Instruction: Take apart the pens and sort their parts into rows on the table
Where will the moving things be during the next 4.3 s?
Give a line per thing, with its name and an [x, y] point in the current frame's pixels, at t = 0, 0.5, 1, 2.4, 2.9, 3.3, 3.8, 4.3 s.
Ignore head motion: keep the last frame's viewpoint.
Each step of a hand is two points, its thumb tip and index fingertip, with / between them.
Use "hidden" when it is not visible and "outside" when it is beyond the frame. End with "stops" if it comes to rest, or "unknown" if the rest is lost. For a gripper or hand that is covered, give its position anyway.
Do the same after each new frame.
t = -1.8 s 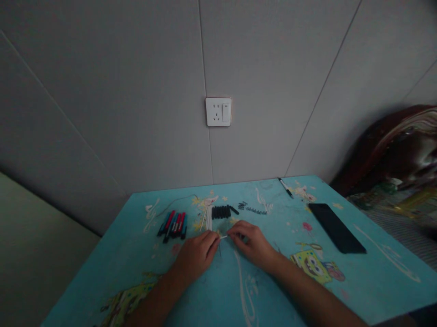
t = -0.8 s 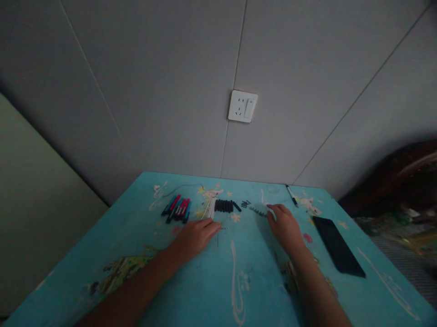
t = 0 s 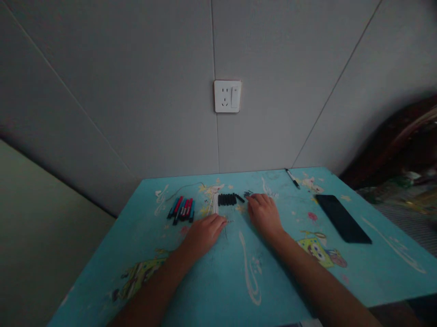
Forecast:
black pen grip: [240, 198] [240, 196] [240, 208] [228, 224] [229, 224] [231, 223] [233, 223] [231, 227]
left hand: [225, 225]/[226, 223] [225, 224]/[227, 223] [221, 219]/[223, 219] [229, 231]/[229, 222] [228, 230]/[231, 224] [229, 231]/[232, 220] [227, 228]/[231, 223] [231, 233]/[233, 228]
right hand: [253, 203]/[248, 198] [246, 200]/[245, 199] [246, 210]/[243, 206] [236, 224]/[235, 226] [236, 225]/[235, 226] [235, 228]/[233, 223] [235, 229]/[233, 222] [236, 227]/[240, 234]

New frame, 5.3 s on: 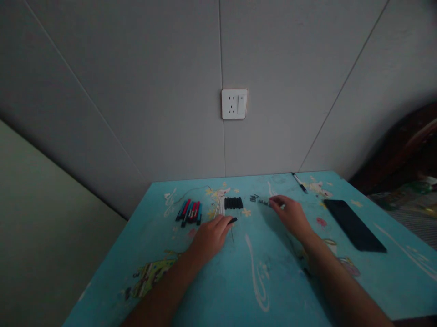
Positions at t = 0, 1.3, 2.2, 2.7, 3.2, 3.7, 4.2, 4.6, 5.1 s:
red pen: [228, 223] [236, 228] [235, 229] [239, 232] [237, 229] stops
black pen grip: [233, 220] [239, 228] [238, 229] [242, 232] [240, 228] stops
left hand: [231, 226]/[234, 219] [235, 232]/[239, 226] [234, 233]/[239, 227] [236, 236]/[239, 231] [235, 233]/[239, 228] stops
right hand: [271, 203]/[269, 202] [244, 225]/[247, 235] [242, 230]/[246, 236] [245, 230]/[254, 246] [245, 229]/[252, 241] [243, 230]/[242, 229] [244, 233]/[248, 239] [243, 229]/[244, 234] [245, 228]/[245, 232]

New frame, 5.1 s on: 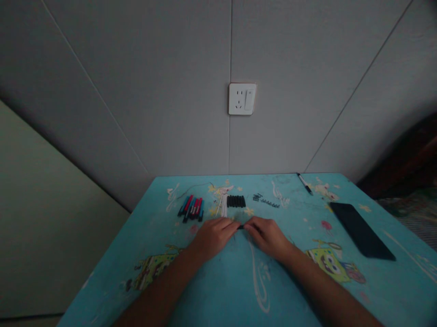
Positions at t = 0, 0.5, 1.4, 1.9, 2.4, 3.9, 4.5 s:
red pen: [239, 227] [234, 227] [233, 217] [227, 216] [224, 224] [223, 225] [285, 179]
black pen grip: [242, 227] [241, 228] [239, 221] [233, 225] [229, 240] [224, 240] [290, 190]
left hand: [236, 231]/[241, 225] [233, 230]/[230, 228] [220, 211]/[218, 213] [215, 205]/[211, 201] [218, 206]/[218, 197] [220, 209]/[218, 198] [218, 210]/[220, 205]
right hand: [247, 227]/[247, 232] [249, 223]/[250, 235] [249, 224]/[251, 239] [239, 233]/[241, 241] [233, 248]/[230, 267] [235, 241]/[229, 237] [291, 193]/[288, 188]

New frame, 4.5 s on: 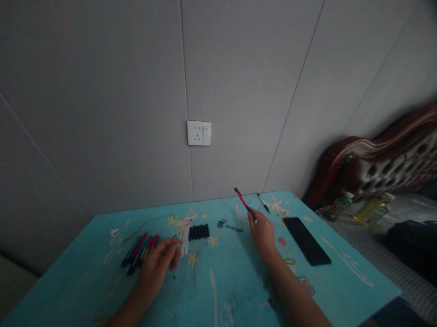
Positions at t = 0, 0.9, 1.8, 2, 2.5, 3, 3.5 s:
red pen: [244, 202] [261, 202] stops
blue pen barrel: hidden hidden [166, 243] [167, 248] [178, 242] [172, 250] [172, 248]
left hand: [176, 247]/[180, 241] [190, 279]/[200, 273] [167, 247]/[166, 249] [170, 252]/[169, 249] [168, 250]/[178, 242] [172, 253]/[171, 254] [172, 250]/[168, 254]
right hand: [251, 215]/[249, 209] [265, 209]/[268, 210] [246, 218]/[244, 213] [233, 232]/[230, 227] [228, 238]/[223, 234] [225, 241]/[220, 238] [223, 243]/[218, 241]

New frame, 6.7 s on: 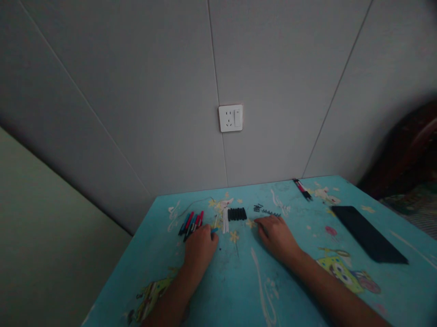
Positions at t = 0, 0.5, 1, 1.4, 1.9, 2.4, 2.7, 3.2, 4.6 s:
blue pen barrel: [214, 231] [213, 229] [213, 231] [214, 231] [215, 230] [215, 229] [215, 230] [214, 228] [222, 236]
left hand: [213, 232]/[211, 235] [211, 232]/[209, 235] [214, 231]/[210, 235] [211, 234]/[210, 236] [215, 232]/[211, 235] [213, 232]/[211, 233] [212, 232]/[211, 234] [212, 232]/[211, 234] [227, 234]/[226, 231]
right hand: [260, 226]/[255, 224] [260, 226]/[254, 220] [260, 226]/[254, 221] [260, 226]/[254, 221] [260, 226]/[255, 223] [260, 227]/[255, 224] [260, 227]/[254, 223] [260, 227]/[255, 223] [250, 235]/[250, 236]

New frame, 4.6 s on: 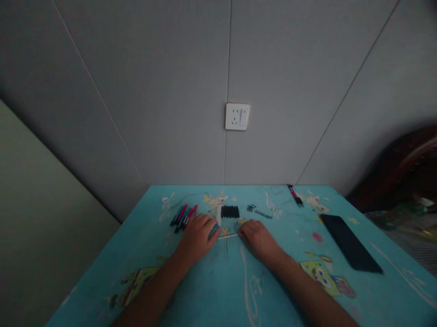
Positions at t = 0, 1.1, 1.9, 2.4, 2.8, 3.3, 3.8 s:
blue pen barrel: [214, 231] [208, 217] [211, 222] [214, 225] [218, 228] [218, 237] [223, 237]
white ink refill: [228, 236] [214, 210] [216, 214] [217, 216] [221, 223] [226, 232] [230, 234]
left hand: [219, 229]/[218, 227] [209, 219]/[211, 215] [215, 224]/[217, 218] [218, 225]/[220, 227] [220, 229]/[224, 229] [225, 236]/[218, 242] [226, 238]/[218, 243]
right hand: [240, 233]/[241, 234] [253, 218]/[249, 209] [254, 217]/[251, 212] [253, 218]/[251, 213] [254, 213]/[253, 211] [248, 221]/[246, 222] [238, 233]/[237, 234]

